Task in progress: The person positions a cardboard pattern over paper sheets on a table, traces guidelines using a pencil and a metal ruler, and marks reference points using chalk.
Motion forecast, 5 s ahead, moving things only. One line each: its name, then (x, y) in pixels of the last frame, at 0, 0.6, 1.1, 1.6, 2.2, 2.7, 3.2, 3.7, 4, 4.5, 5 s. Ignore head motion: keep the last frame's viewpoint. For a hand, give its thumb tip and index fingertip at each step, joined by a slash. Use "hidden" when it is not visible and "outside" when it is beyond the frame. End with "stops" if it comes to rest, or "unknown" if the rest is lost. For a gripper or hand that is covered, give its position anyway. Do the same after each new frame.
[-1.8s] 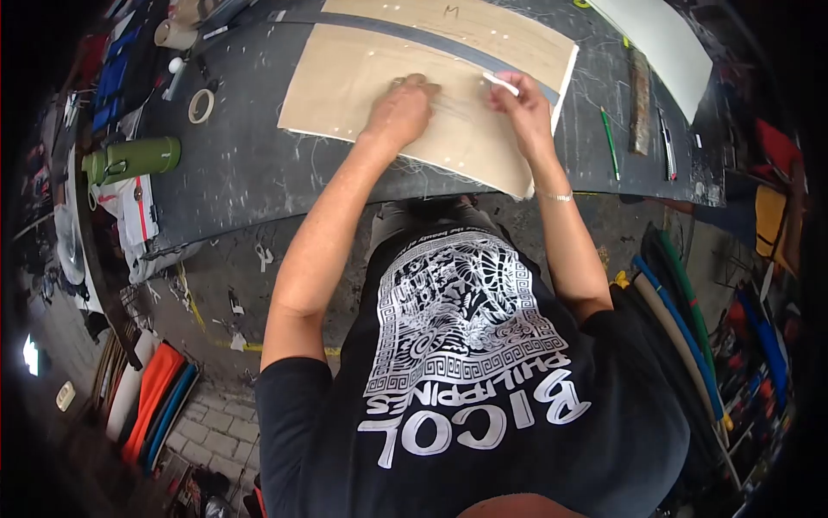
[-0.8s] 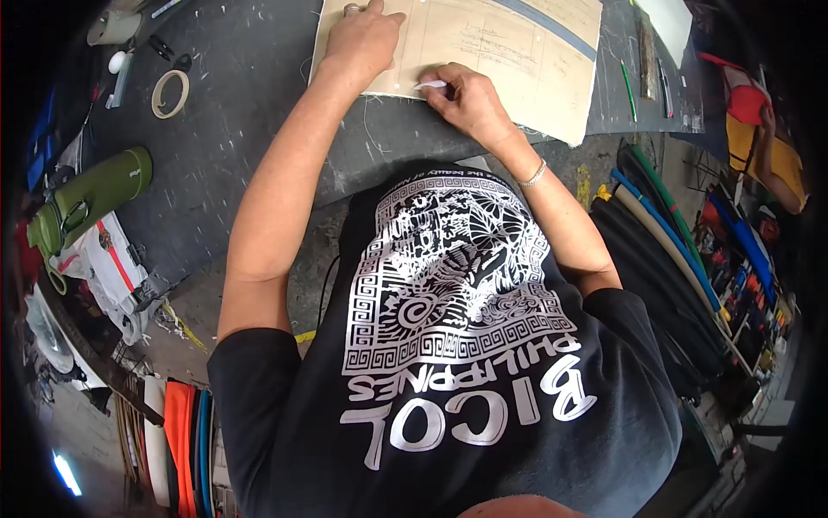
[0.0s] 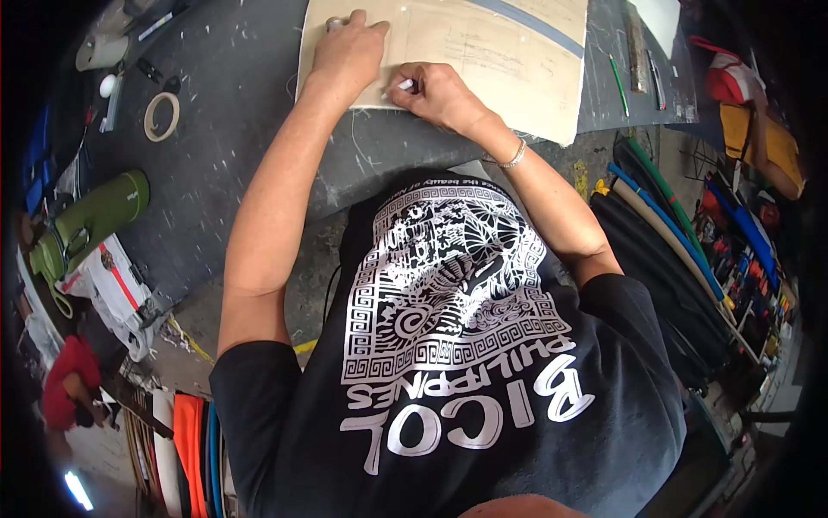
white chalk stick: (401, 87) (419, 5) (421, 5) outside outside outside (524, 26) (549, 34) (568, 31) (631, 52) (625, 52)
left hand: (366, 66)/(383, 24) (370, 57)/(388, 17) (373, 45)/(390, 10) (372, 45)/(389, 9) (370, 34)/(388, 10) (375, 31)/(391, 9) (368, 56)/(390, 13) (375, 67)/(398, 17) (395, 60)/(393, 20) (432, 79)/(387, 18) (434, 80)/(386, 20)
right hand: (395, 97)/(396, 89) (414, 7)/(419, 2) (411, 5)/(417, 3) outside outside outside (571, 40)/(565, 36) (549, 45)/(561, 45) (580, 47)/(579, 50) (628, 60)/(629, 55) (595, 114)/(605, 117)

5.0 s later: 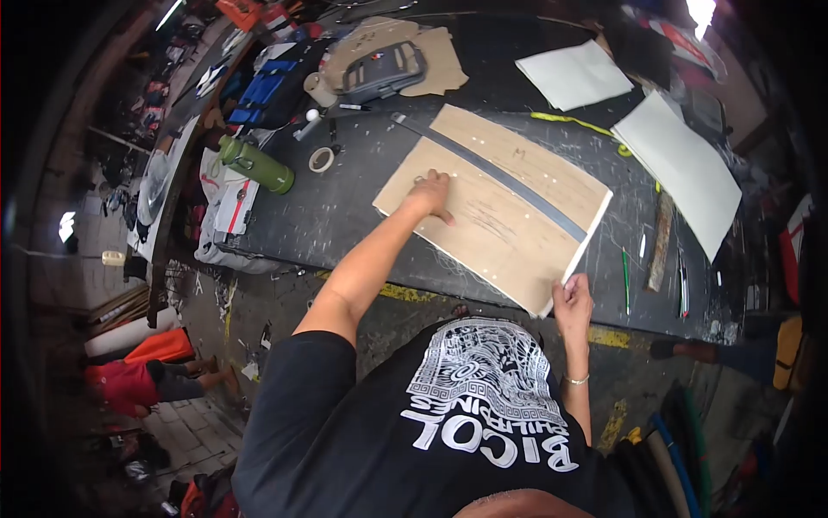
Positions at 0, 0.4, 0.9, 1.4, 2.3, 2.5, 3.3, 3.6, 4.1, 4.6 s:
right hand: (557, 283)/(568, 288) (474, 285)/(490, 282) (443, 289)/(451, 281) (451, 293)/(463, 288) outside outside outside (452, 463)/(457, 488) (504, 297)/(514, 325) (502, 297)/(517, 305)

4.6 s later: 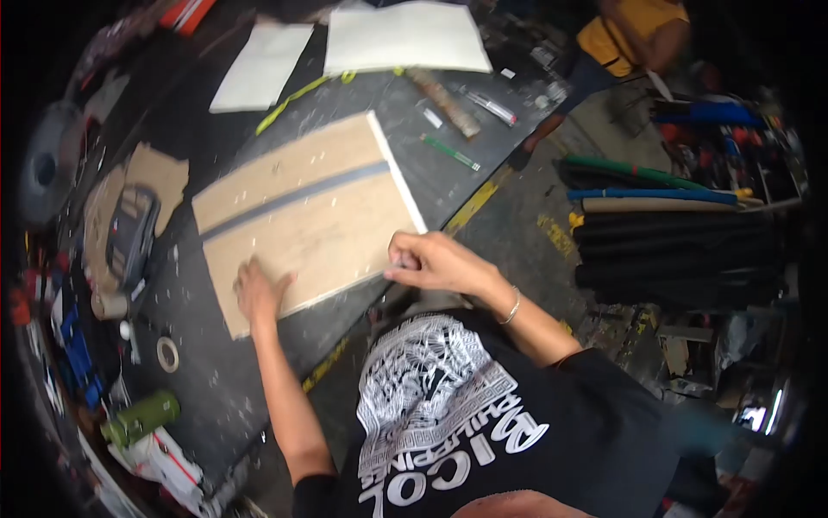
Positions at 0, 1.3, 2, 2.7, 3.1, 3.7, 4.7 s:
brown cardboard pattern: (308, 218) (308, 218) (308, 218) (308, 218) (308, 218) (308, 218) (329, 189)
metal ruler: (282, 203) (275, 197) (346, 62) (415, 117) stops
green pencil: (450, 152) (450, 152) (441, 146) (431, 140) (442, 151) (400, 126) (403, 81)
left hand: (292, 279)/(251, 259) (344, 238)/(316, 245) (346, 236)/(317, 240) (348, 235)/(317, 241) (348, 238)/(316, 244) (348, 239)/(317, 244) (366, 222)/(361, 228)
right hand: (392, 273)/(408, 263) (359, 180)/(349, 165) (405, 120)/(416, 119) (442, 143)/(442, 136) (458, 156)/(459, 147) (397, 134)/(390, 137) (390, 92)/(389, 97)

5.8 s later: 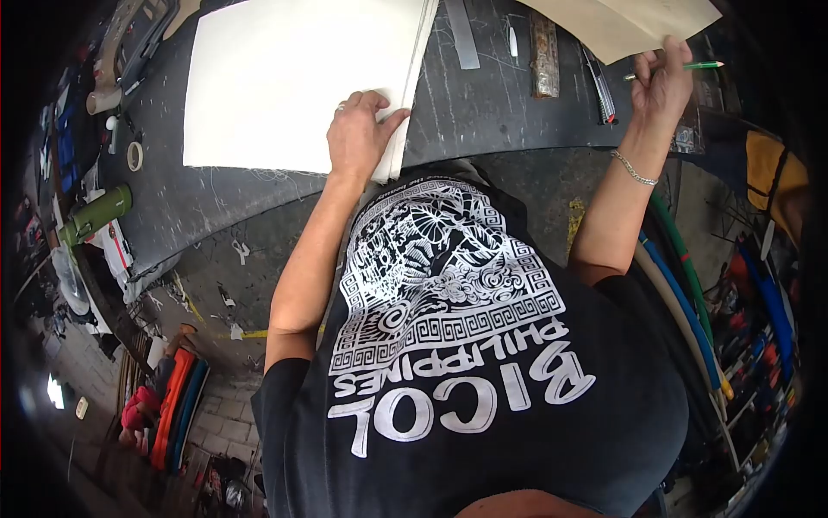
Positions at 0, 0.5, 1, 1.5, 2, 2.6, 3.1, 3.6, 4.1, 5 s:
brown cardboard pattern: (621, 21) (602, 19) outside outside outside outside (228, 134) (242, 147) (240, 144) (257, 146)
green pencil: (681, 69) (669, 64) (699, 70) (778, 121) (766, 116) (736, 106) (364, 111) (384, 94) (377, 43) (377, 43)
white paper sheet: (304, 80) (304, 78) (277, 39) (125, 112) (262, 98) (237, 131) (210, 32) (186, 77) (180, 86) (333, 133)
left hand: (407, 112)/(380, 106) (390, 109)/(381, 104) (221, 72)/(232, 56) unknown
right hand: (668, 38)/(664, 32) (658, 35)/(654, 34) (692, 40)/(689, 38) unknown

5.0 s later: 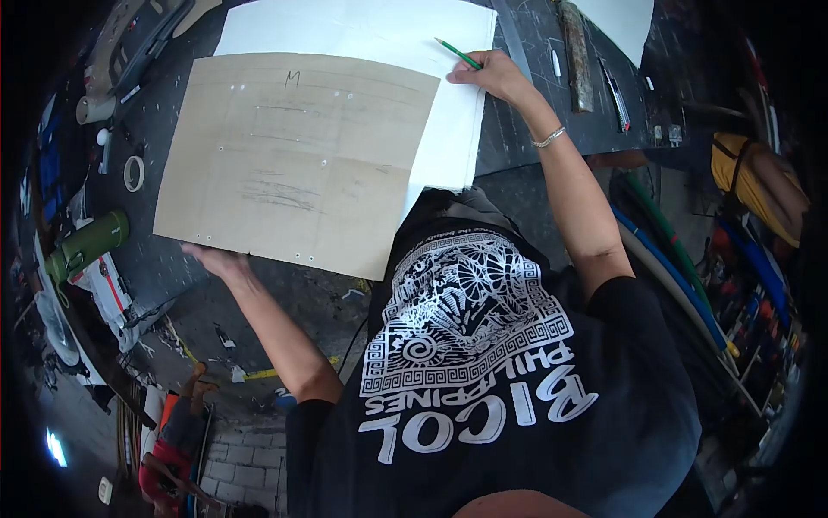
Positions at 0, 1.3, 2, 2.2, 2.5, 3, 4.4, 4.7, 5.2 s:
brown cardboard pattern: (298, 158) (359, 145) (338, 173) (351, 157) (369, 148) (367, 147) (380, 158) stops
green pencil: (459, 54) (485, 58) (449, 58) hidden hidden hidden (501, 90) (520, 101) (502, 127)
left hand: (186, 235)/(200, 210) (470, 121)/(427, 85) (426, 139)/(440, 112) (436, 136)/(444, 112) (444, 133)/(444, 114) (444, 133)/(445, 109) (446, 132)/(442, 116) (449, 131)/(442, 113) (446, 130)/(447, 111)
right hand: (450, 82)/(459, 74) (454, 57)/(449, 63) (450, 78)/(453, 68) (452, 77)/(453, 68) (449, 68)/(452, 65) (447, 70)/(450, 62) (501, 83)/(484, 63) (504, 98)/(492, 89) (484, 129)/(480, 117)

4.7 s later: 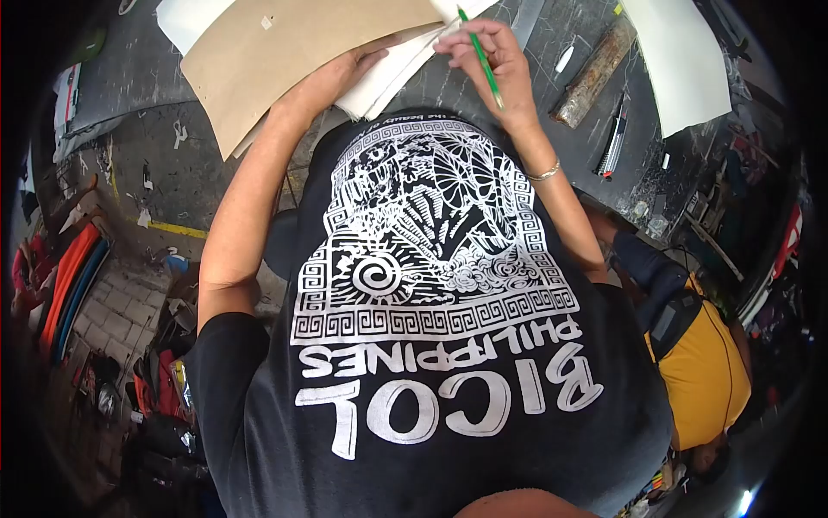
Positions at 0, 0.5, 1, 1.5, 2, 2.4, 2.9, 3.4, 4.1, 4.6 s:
brown cardboard pattern: (295, 49) (294, 47) (294, 49) (294, 48) (292, 42) (289, 8) outside outside outside outside
green pencil: (480, 56) (451, 80) (450, 81) (450, 80) (535, 76) (441, 27) (438, 29) (448, 5) outside outside
left hand: (385, 54)/(392, 33) (383, 51)/(397, 33) (382, 54)/(393, 38) (384, 53)/(394, 35) (385, 42)/(375, 20) (352, 16)/outside unknown
right hand: (461, 43)/(455, 29) (429, 71)/(432, 57) (428, 72)/(430, 59) (426, 70)/(431, 61) (518, 26)/(499, 13) (420, 21)/outside (426, 29)/(433, 6) (431, 1)/outside unknown

